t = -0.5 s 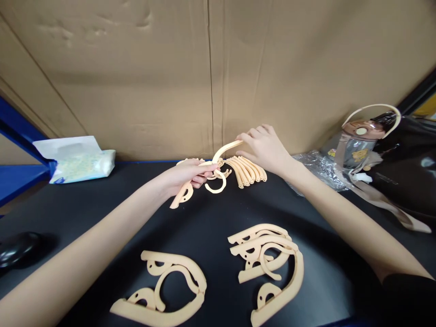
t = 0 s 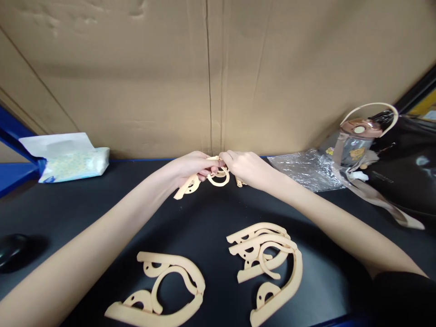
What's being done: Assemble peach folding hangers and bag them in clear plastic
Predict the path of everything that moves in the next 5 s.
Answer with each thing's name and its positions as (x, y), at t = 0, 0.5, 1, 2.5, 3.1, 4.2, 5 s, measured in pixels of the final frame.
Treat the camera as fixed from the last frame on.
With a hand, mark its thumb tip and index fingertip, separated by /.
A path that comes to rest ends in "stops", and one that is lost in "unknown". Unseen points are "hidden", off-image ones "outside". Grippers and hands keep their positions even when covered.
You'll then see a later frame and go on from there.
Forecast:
peach hanger arm: (189, 184) (190, 175) (194, 176) (203, 132) (200, 170) (203, 169) (218, 176)
peach hanger arm: (238, 174) (266, 158) (262, 166) (238, 163) (273, 197) (242, 130) (244, 173)
peach hanger hook: (219, 176) (216, 169) (214, 165) (214, 148) (222, 168) hidden hidden
left hand: (230, 169)/(213, 170) (227, 154)/(209, 165) (228, 148)/(213, 160) (216, 134)/(218, 141) (228, 155)/(225, 163) (220, 149)/(221, 158) (231, 161)/(230, 165)
right hand: (236, 165)/(227, 166) (251, 146)/(252, 146) (248, 155)/(250, 150) (223, 145)/(229, 155) (240, 157)/(233, 159) (255, 128)/(253, 125) (228, 158)/(228, 158)

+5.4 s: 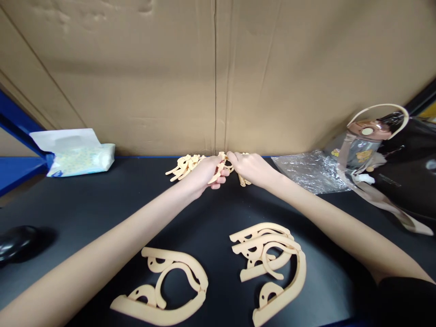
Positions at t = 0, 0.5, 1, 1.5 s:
peach hanger arm: (207, 162) (191, 148) (167, 168) (172, 170)
peach hanger arm: (244, 169) (265, 148) (267, 166) (265, 167)
right hand: (239, 162)/(233, 164) (260, 141)/(260, 145) (257, 158)/(259, 153) (254, 149)/(254, 149)

